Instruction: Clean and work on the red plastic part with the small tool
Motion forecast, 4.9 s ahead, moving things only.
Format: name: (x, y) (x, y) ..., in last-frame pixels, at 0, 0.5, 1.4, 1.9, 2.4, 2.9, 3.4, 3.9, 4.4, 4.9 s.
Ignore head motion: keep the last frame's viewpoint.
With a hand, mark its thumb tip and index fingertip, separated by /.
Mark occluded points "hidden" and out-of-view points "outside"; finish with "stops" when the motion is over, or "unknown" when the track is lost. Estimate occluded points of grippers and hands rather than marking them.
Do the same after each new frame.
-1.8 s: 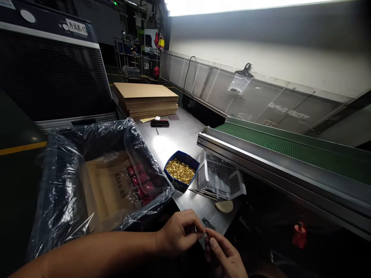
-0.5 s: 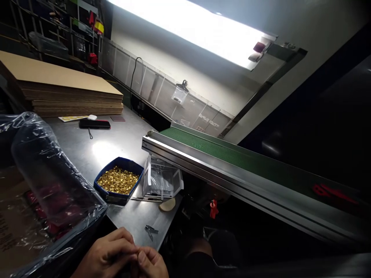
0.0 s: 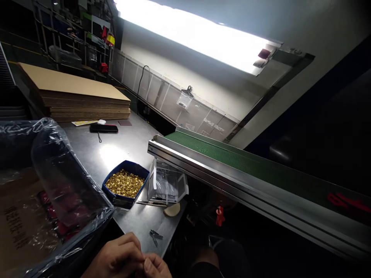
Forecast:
small brass insert: hidden (147, 261) (143, 269) (144, 272) hidden hidden hidden (165, 263) (164, 260) (152, 257)
left hand: (140, 259)/(141, 269) (143, 270)/(144, 261) (143, 273)/(147, 270) (144, 275)/(147, 267) outside outside outside outside outside outside

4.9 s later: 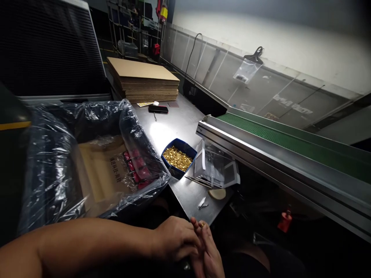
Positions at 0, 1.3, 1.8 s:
small brass insert: (201, 224) (199, 232) hidden
left hand: (196, 254)/(198, 252) (197, 235)/(199, 231) (199, 240)/(202, 237)
right hand: (203, 227)/(198, 223) (200, 234)/(196, 233) (200, 238)/(194, 234)

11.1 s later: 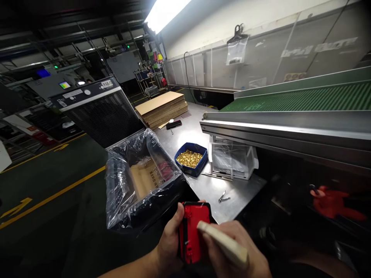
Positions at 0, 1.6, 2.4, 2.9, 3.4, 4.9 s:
red and black plastic housing: (195, 232) (198, 231) (196, 233) (192, 229) (193, 232) (180, 234)
beige semicircular scraper: (223, 242) (241, 187) stops
left hand: (183, 201)/(206, 208) outside/(209, 207) (186, 270)/(190, 203) (177, 200)/(185, 208) (172, 193)/(196, 199) (162, 197)/(185, 205)
right hand: (204, 233)/(203, 233) (213, 245)/(208, 211) unknown

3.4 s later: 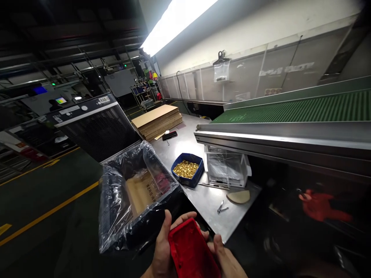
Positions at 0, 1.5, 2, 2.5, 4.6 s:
red and black plastic housing: (192, 250) (179, 254) (180, 258) (186, 271) (195, 276)
small metal nail clipper: (222, 208) hidden (176, 252) hidden (216, 240)
left hand: (170, 209)/(194, 213) (160, 213)/(184, 221) (162, 215)/(186, 223) (166, 217)/(190, 230) (171, 224)/(185, 231)

